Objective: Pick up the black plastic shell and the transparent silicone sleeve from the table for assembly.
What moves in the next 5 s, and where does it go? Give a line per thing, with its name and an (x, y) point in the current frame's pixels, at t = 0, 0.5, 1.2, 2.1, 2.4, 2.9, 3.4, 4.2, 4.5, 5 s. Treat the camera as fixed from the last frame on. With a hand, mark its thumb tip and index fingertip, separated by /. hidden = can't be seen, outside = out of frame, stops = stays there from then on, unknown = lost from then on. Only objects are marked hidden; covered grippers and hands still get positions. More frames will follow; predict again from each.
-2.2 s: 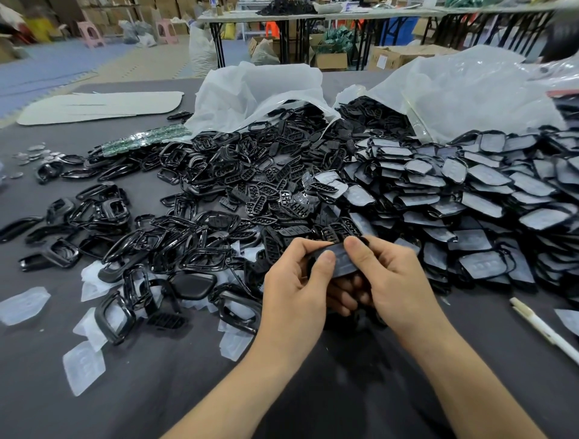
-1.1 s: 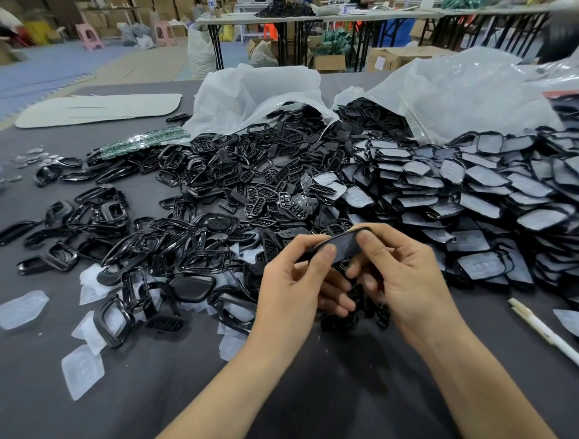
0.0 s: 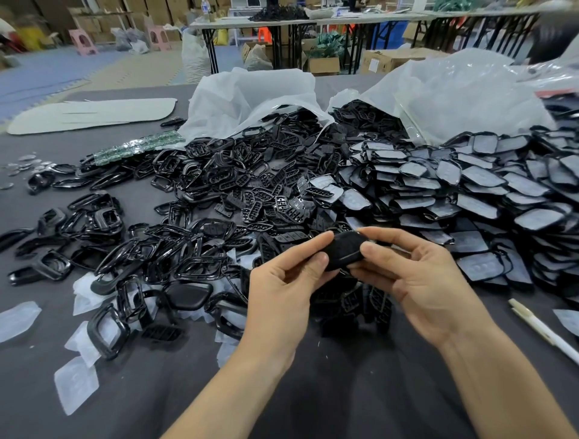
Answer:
black key shell with translucent cover: (344, 249) (341, 247) (348, 248) (374, 248) (364, 242) (355, 252) (341, 257) (335, 259) (338, 263) (353, 258)
left hand: (328, 257)/(336, 232) (325, 257)/(313, 223) (335, 264)/(329, 222) (356, 276)/(370, 258) (351, 274)/(363, 254) (350, 262)/(330, 218) (341, 271)/(333, 238) (337, 275)/(329, 226) (337, 277)/(355, 250) (337, 270)/(359, 245)
right hand: (365, 250)/(354, 234) (370, 246)/(356, 234) (368, 242)/(357, 230) (384, 233)/(378, 229) (381, 235)/(367, 204) (366, 239)/(361, 221) (352, 247)/(350, 229) (342, 267)/(333, 232) (346, 255)/(337, 245) (362, 239)/(352, 251)

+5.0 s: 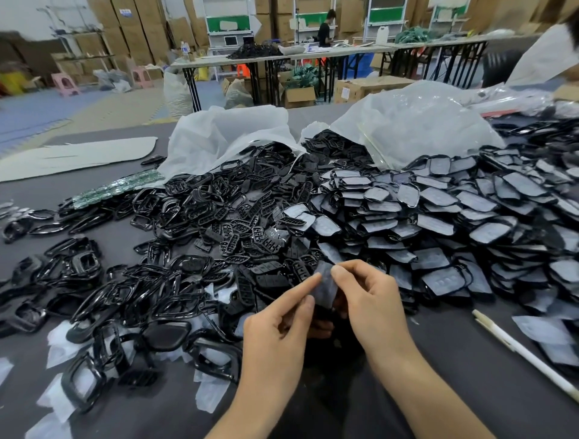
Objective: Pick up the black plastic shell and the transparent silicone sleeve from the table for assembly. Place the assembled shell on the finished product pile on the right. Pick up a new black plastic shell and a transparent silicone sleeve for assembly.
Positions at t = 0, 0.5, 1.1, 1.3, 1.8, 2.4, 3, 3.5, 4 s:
black key shell with translucent cover: (325, 285) (326, 295) (460, 176) (436, 179) hidden hidden hidden hidden hidden
glossy black shell frame: hidden hidden hidden hidden hidden hidden (131, 260) (241, 285) (252, 268)
black button insert: hidden hidden hidden hidden hidden hidden (309, 262) (287, 275) (285, 267)
left hand: (310, 298)/(327, 273) (313, 304)/(331, 285) (316, 315)/(344, 305) (329, 311)/(348, 300) (261, 277)/(254, 233) (250, 271)/(254, 245) (150, 242)/(98, 207) (223, 253)/(251, 260) (247, 268)/(255, 253)
right hand: (332, 265)/(324, 278) (320, 268)/(320, 283) (459, 161)/(461, 175) (442, 178)/(447, 177) (273, 226)/(270, 211) (273, 200)/(254, 190) (309, 265)/(301, 251) (286, 277)/(290, 271) (295, 270)/(296, 260)

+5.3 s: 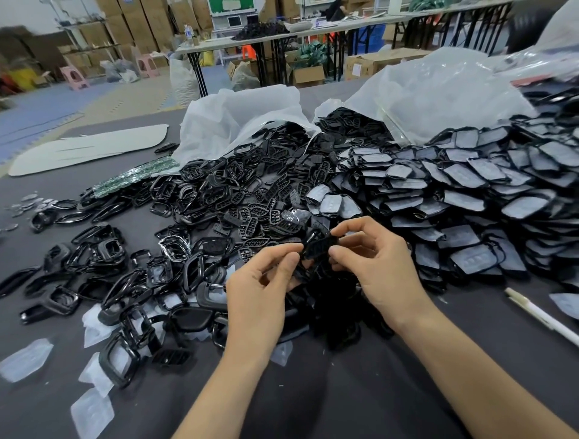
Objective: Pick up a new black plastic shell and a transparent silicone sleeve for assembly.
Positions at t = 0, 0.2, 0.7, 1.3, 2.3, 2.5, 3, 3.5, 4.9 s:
glossy black shell frame: (312, 251) (320, 248) (324, 249) (323, 257) (316, 263) (314, 264) (314, 261) (315, 265) (314, 254)
black button insert: (320, 246) (327, 243) (329, 244) (325, 255) (318, 262) (316, 263) (315, 260) (316, 264) (315, 254)
left hand: (296, 254)/(308, 248) (307, 263)/(313, 248) (311, 266)/(318, 247) (315, 263)/(321, 243) (311, 271)/(318, 264) (309, 271)/(314, 265) (310, 267)/(324, 267) (308, 266)/(322, 274) (304, 264)/(321, 253)
right hand: (327, 249)/(331, 237) (339, 243)/(336, 230) (336, 244)/(337, 231) (332, 241)/(339, 239) (324, 257)/(331, 253) (321, 258)/(329, 254) (314, 257)/(317, 261) (313, 257)/(323, 267) (337, 240)/(326, 237)

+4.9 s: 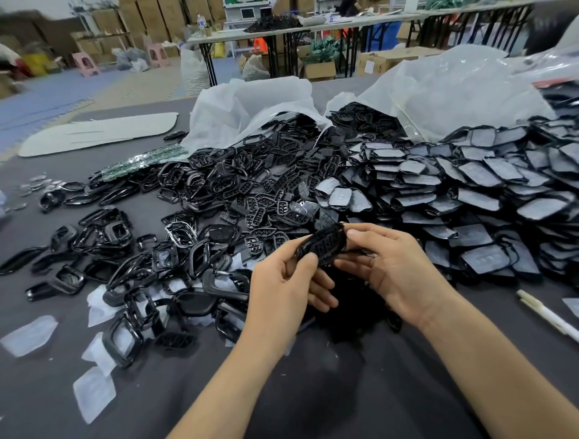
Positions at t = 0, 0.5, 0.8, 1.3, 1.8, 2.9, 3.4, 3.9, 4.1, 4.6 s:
glossy black shell frame: (321, 245) (320, 249) (321, 248) (322, 247) (320, 243) (321, 248) (315, 252) (308, 249) (306, 247) (312, 249)
black button insert: (322, 245) (322, 249) (322, 248) (322, 247) (321, 244) (321, 247) (316, 252) (310, 249) (308, 248) (313, 248)
left hand: (311, 255)/(329, 245) (300, 248)/(328, 244) (302, 252)/(329, 237) (300, 249)/(327, 242) (301, 249)/(326, 244) (309, 242)/(320, 218) (307, 240)/(321, 210) (298, 236)/(305, 207) (296, 238)/(300, 209) (310, 245)/(314, 223)
right hand: (345, 233)/(334, 228) (340, 238)/(335, 234) (340, 236)/(338, 234) (330, 244)/(332, 242) (334, 249)/(327, 245) (316, 265)/(313, 275) (316, 270)/(304, 268) (317, 262)/(318, 252) (320, 256)/(320, 243) (318, 253)/(320, 244)

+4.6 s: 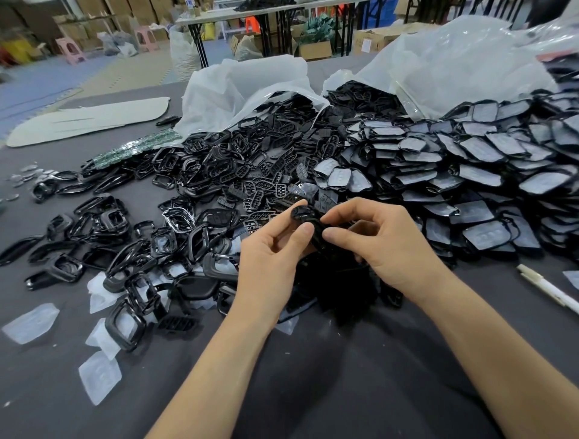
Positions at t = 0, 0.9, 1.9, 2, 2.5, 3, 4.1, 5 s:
glossy black shell frame: (312, 230) (318, 233) (320, 240) (323, 241) (329, 245) (331, 233) (339, 232) (338, 226)
black button insert: (313, 228) (319, 224) (326, 233) (327, 229) (331, 241) (334, 228) (340, 231) (337, 226)
left hand: (310, 226)/(313, 203) (307, 217)/(322, 199) (310, 223)/(312, 217) (313, 225)/(318, 220) (317, 227)/(322, 223) (339, 246)/(334, 207) (330, 243)/(333, 231) (317, 231)/(324, 221)
right hand: (318, 233)/(320, 223) (337, 230)/(320, 231) (334, 228)/(317, 212) (333, 227)/(326, 200) (321, 228)/(319, 221) (330, 218)/(334, 185) (343, 220)/(341, 211) (334, 224)/(335, 223)

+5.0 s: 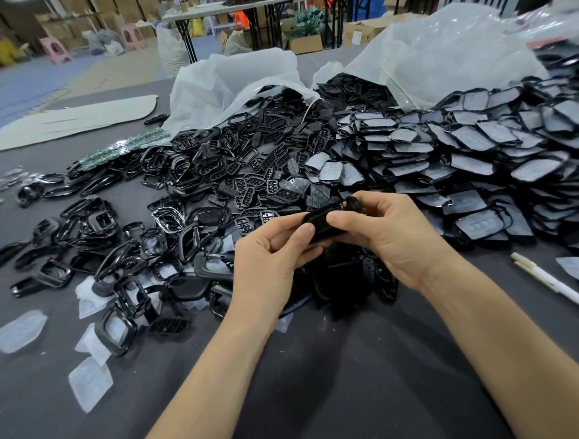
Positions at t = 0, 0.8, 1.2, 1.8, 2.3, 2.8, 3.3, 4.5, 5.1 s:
glossy black shell frame: (330, 220) (320, 224) (314, 226) (316, 222) (354, 215) (361, 208) (377, 201) (353, 214) (348, 218)
black button insert: (329, 220) (320, 223) (315, 226) (317, 222) (355, 215) (361, 208) (377, 201) hidden hidden
translucent silicone sleeve: hidden hidden hidden hidden hidden (225, 245) (242, 184) (358, 201) (356, 208)
left hand: (310, 226)/(315, 215) (310, 231)/(307, 225) (307, 232)/(310, 233) (316, 225)/(312, 224) (206, 223)/(212, 205) (228, 241)/(228, 238) (239, 201)/(234, 194) (271, 219)/(267, 203) (339, 258)/(341, 250)
right hand: (326, 218)/(327, 217) (320, 222)/(328, 227) (319, 223)/(316, 222) (322, 217)/(317, 206) (347, 215)/(343, 190) (358, 201)/(352, 185) (358, 188)/(351, 187) (360, 194)/(358, 179) (363, 200)/(366, 197)

